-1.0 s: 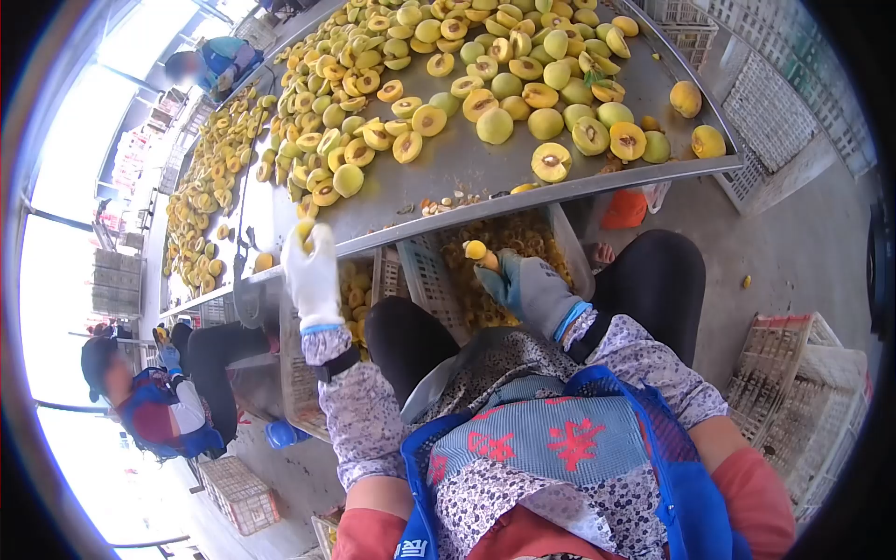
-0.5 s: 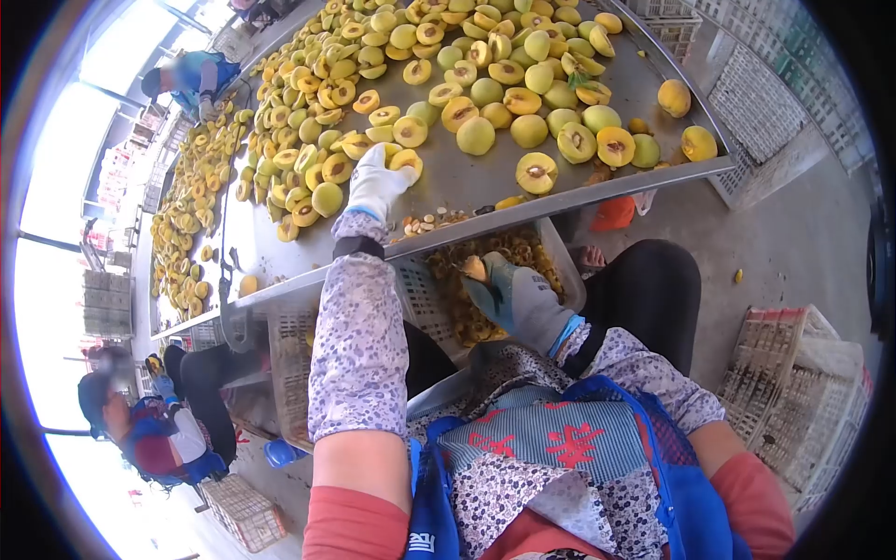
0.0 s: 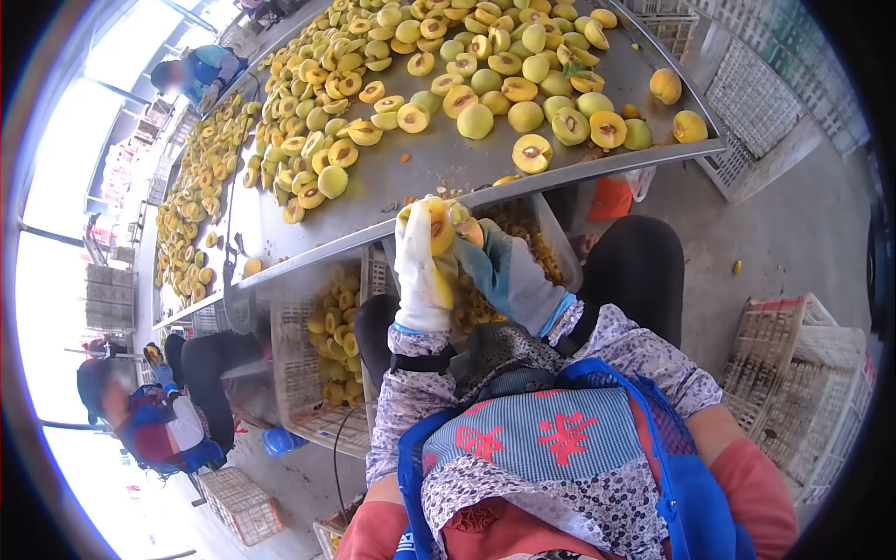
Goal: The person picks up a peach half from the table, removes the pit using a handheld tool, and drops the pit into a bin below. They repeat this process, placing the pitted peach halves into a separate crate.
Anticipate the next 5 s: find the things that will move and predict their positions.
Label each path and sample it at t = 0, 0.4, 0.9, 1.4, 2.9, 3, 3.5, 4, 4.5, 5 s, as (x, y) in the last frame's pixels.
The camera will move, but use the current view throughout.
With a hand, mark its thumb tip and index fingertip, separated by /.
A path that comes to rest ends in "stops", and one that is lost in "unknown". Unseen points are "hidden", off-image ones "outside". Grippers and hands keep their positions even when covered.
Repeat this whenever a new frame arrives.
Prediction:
pitting tool with wooden handle: (469, 231) (466, 240) (462, 251) (462, 264) hidden (489, 263) (465, 247) (464, 252) (471, 256) (472, 259)
yellow peach half: (435, 225) (443, 233) (446, 237) (451, 245) hidden hidden hidden hidden hidden hidden
large yellow peach half: (532, 153) (532, 153) (532, 153) (532, 153) (546, 150) (531, 141) (437, 231) (447, 238) (459, 238) (456, 245)
left hand: (444, 218)/(429, 198) (450, 222)/(438, 197) (445, 229)/(437, 204) (443, 221)/(448, 211) (556, 152)/(534, 132) (539, 139)/(525, 123) (461, 217)/(426, 195) (432, 218)/(447, 206) (430, 219)/(459, 207) (425, 222)/(459, 214)
right hand: (463, 252)/(463, 241) (458, 257)/(462, 250) (447, 263)/(455, 256) (451, 266)/(447, 287) (489, 280)/(504, 284) (487, 274)/(502, 276) (452, 272)/(455, 250) (457, 259)/(461, 257) (462, 263)/(454, 265) (461, 267)/(454, 272)

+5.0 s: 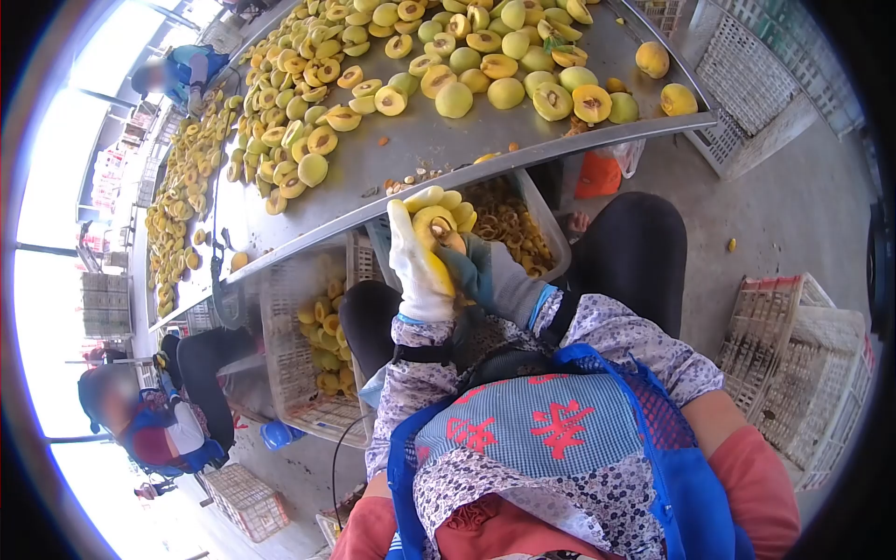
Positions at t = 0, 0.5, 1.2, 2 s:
left hand: (401, 205)/(437, 195) (413, 196)/(454, 203) (419, 202)/(458, 213) (282, 243)/(279, 242)
right hand: (440, 249)/(435, 255) (440, 267)/(445, 264) (442, 257)/(455, 300) (455, 249)/(469, 247)

